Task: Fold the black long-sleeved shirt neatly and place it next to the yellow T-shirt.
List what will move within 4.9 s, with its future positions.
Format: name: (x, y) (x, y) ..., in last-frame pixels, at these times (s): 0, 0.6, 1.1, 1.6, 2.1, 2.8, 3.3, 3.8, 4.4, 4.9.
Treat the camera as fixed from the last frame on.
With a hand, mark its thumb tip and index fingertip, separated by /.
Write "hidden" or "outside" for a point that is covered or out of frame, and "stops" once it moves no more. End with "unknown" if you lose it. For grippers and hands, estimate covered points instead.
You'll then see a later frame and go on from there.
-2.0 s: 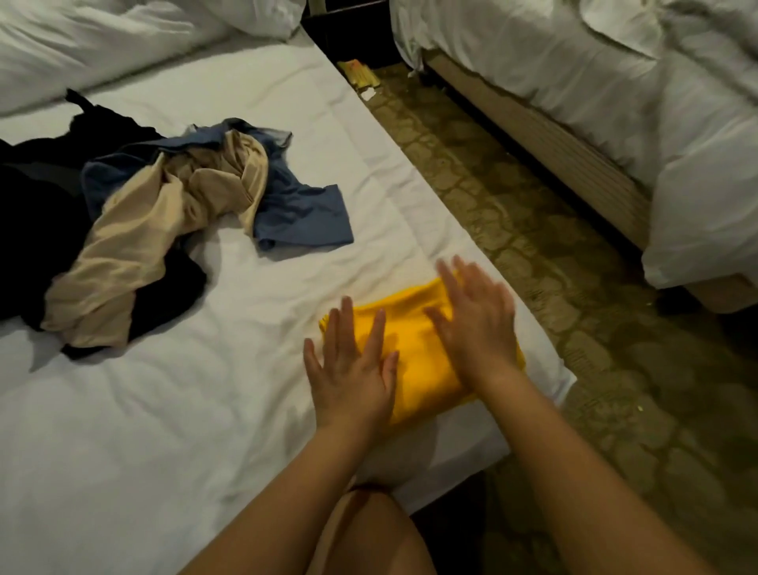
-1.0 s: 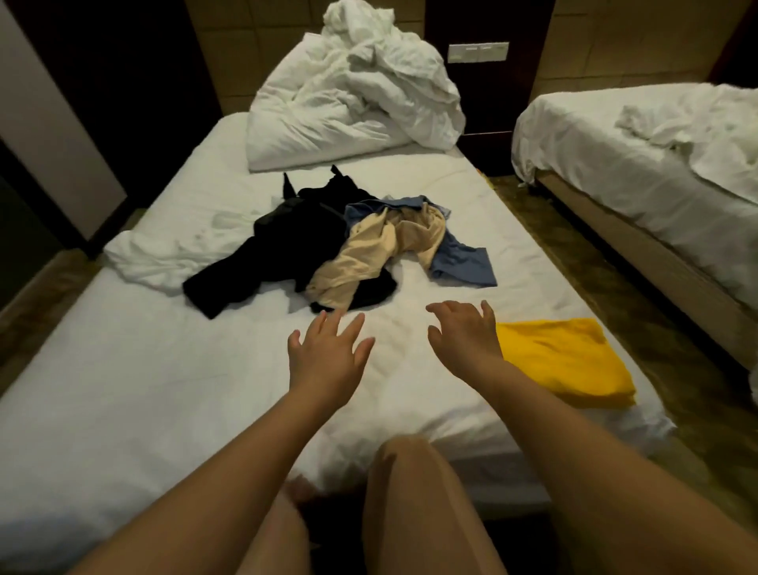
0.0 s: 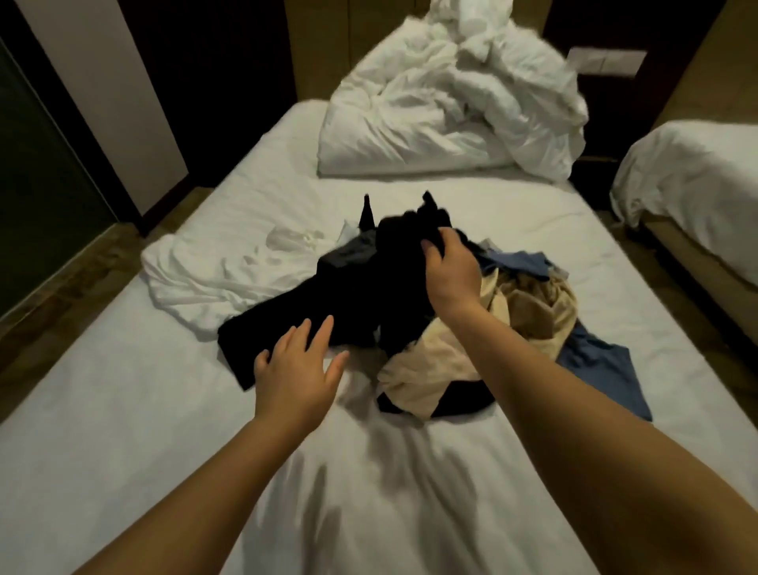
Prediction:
black shirt: (361, 296) (434, 382) outside (429, 474) outside (433, 399) (420, 404) (402, 492) (368, 536) (363, 467)

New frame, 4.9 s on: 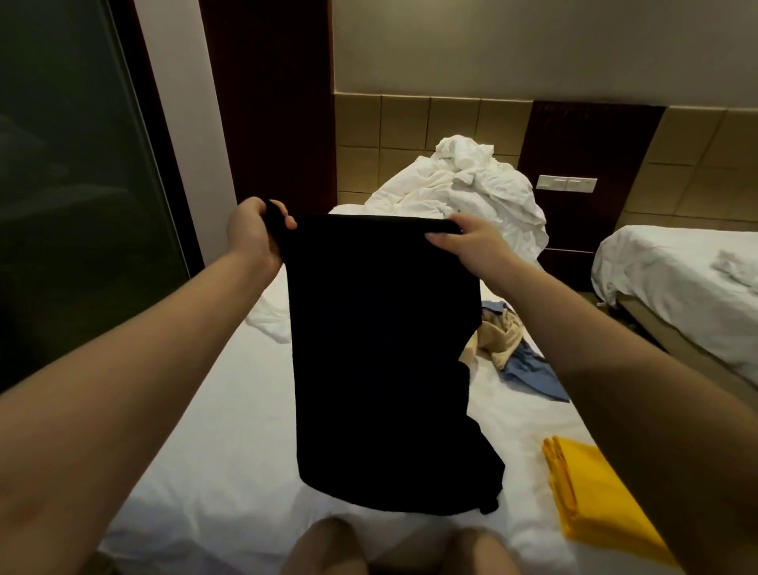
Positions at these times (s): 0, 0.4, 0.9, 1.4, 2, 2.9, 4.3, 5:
black shirt: (385, 362) (351, 346) (379, 359) (441, 394) (459, 308) (441, 311) (439, 226) (477, 347)
left hand: (270, 209)/(278, 210) (234, 203)/(241, 201) (303, 207)/(319, 208) (440, 235)/(460, 244) (444, 137)/(450, 151) (331, 97)/(347, 147) outside (449, 155)/(467, 171)
right hand: (424, 234)/(425, 235) (427, 231)/(427, 245) (478, 190)/(474, 186) (450, 186)/(447, 153) (493, 130)/(484, 136) (588, 88)/(588, 117) outside (547, 159)/(534, 163)

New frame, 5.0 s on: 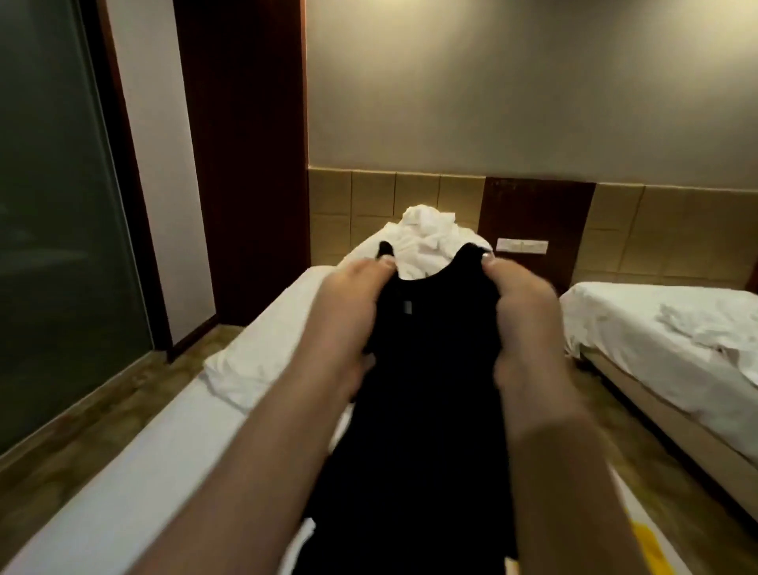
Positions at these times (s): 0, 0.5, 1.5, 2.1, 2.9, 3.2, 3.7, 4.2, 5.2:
black shirt: (426, 427) (385, 526) (382, 459) (409, 266) (477, 310) (486, 331) (508, 346) (529, 360) (520, 393)
left hand: (393, 257)/(408, 271) (387, 352)/(398, 371) (385, 328)/(394, 342) (422, 105)/(400, 88) (426, 266)/(433, 273) (401, 294)/(410, 307) (409, 316)/(403, 333) (426, 315)/(431, 350) (358, 299)/(361, 292)
right hand: (476, 257)/(466, 260) (398, 362)/(387, 352) (391, 324)/(408, 301) (394, 75)/(411, 89) (461, 109)/(461, 112) (493, 129)/(493, 135) (529, 142)/(524, 145) (542, 161)/(542, 163) (628, 310)/(627, 293)

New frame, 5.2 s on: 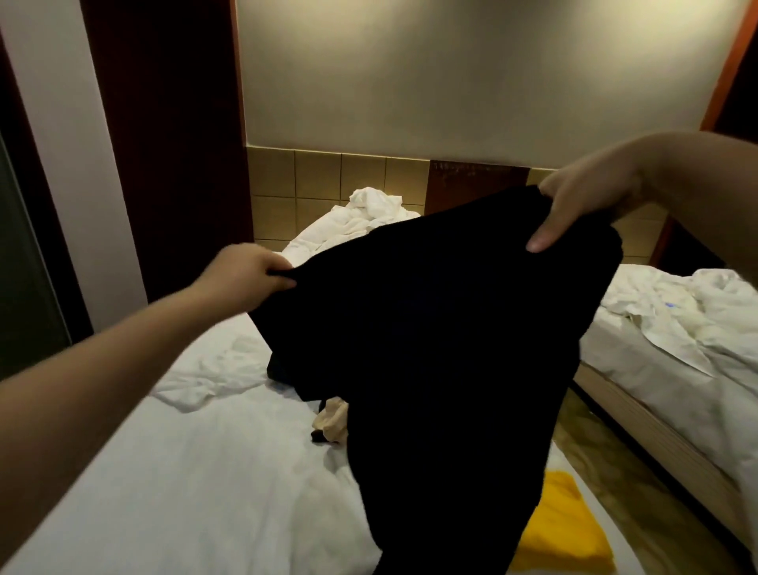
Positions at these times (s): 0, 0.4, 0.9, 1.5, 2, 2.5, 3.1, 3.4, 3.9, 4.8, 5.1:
black shirt: (450, 362) (390, 283) (377, 274) (407, 289) (411, 312) (380, 331) (354, 199) (335, 440) outside outside outside
left hand: (292, 279)/(296, 272) (248, 124)/(261, 124) (213, 144)/(219, 148) (219, 163)/(233, 165) (195, 196)/(219, 192) (240, 241)/(249, 245) (228, 151)/(233, 135) (203, 462)/(215, 451) outside outside outside
right hand: (539, 276)/(541, 262) (486, 112)/(495, 114) (511, 68)/(508, 95) (491, 114)/(477, 95) (491, 146)/(484, 147) (414, 220)/(411, 206) (413, 134)/(423, 108) (418, 452)/(420, 446) outside outside outside

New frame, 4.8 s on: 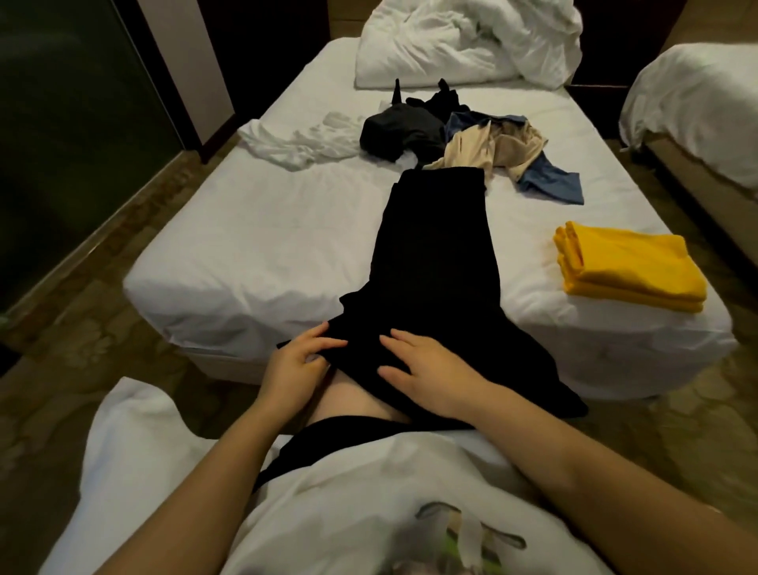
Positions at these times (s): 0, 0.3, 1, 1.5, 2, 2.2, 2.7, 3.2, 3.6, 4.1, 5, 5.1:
black shirt: (432, 296) (446, 291) (440, 293) (439, 299) (440, 288) (438, 290) (433, 288) (448, 324) (445, 306) (441, 231) (427, 266) (427, 267)
left hand: (318, 355)/(347, 341) (380, 331)/(402, 331) (408, 373)/(417, 344) (405, 427)/(421, 352) (410, 364)/(428, 347) (399, 346)/(414, 338) (390, 347)/(386, 340) (390, 355)/(383, 361) (382, 336)/(399, 332) (399, 170)/(405, 192) (398, 267)/(383, 265) (398, 287)/(386, 281)
right hand: (377, 362)/(378, 327) (376, 374)/(379, 337) (391, 387)/(387, 355) (398, 409)/(406, 374) (451, 394)/(442, 357) (462, 413)/(462, 356) (528, 343)/(514, 340) (550, 395)/(531, 362) (545, 315)/(538, 297) (500, 169)/(514, 160) (461, 246)/(478, 244) (464, 265)/(483, 262)

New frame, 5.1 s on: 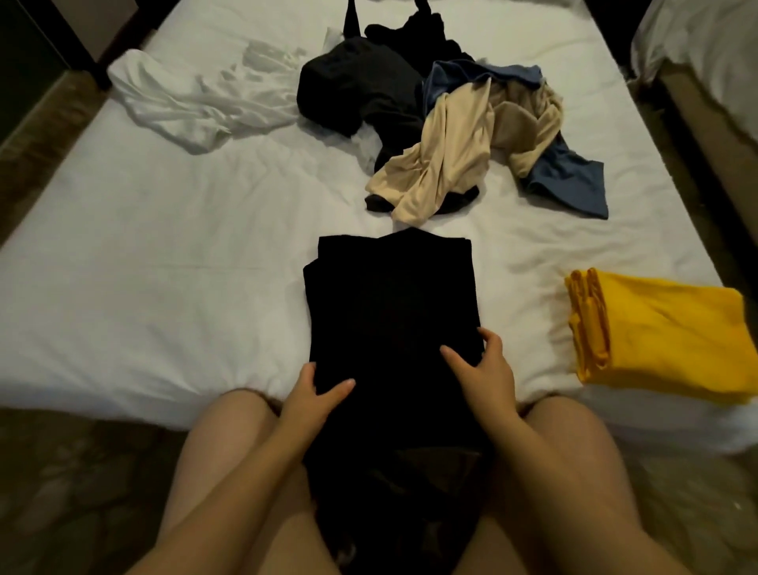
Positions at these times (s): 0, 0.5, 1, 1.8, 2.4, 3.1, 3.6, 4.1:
black shirt: (393, 341) (399, 380) (400, 400) (400, 388) (410, 413) (398, 349) stops
left hand: (351, 379)/(335, 362) (320, 445)/(303, 423) (341, 500)/(342, 443) (286, 465)/(305, 449) (310, 420)/(310, 404) (338, 280)/(323, 284) (375, 327)/(368, 306) (357, 321)/(333, 291)
right hand: (446, 345)/(472, 328) (486, 443)/(508, 410) (466, 479)/(471, 446) (506, 456)/(498, 451) (534, 432)/(518, 410) (478, 293)/(485, 306) (413, 327)/(426, 296) (444, 337)/(465, 300)

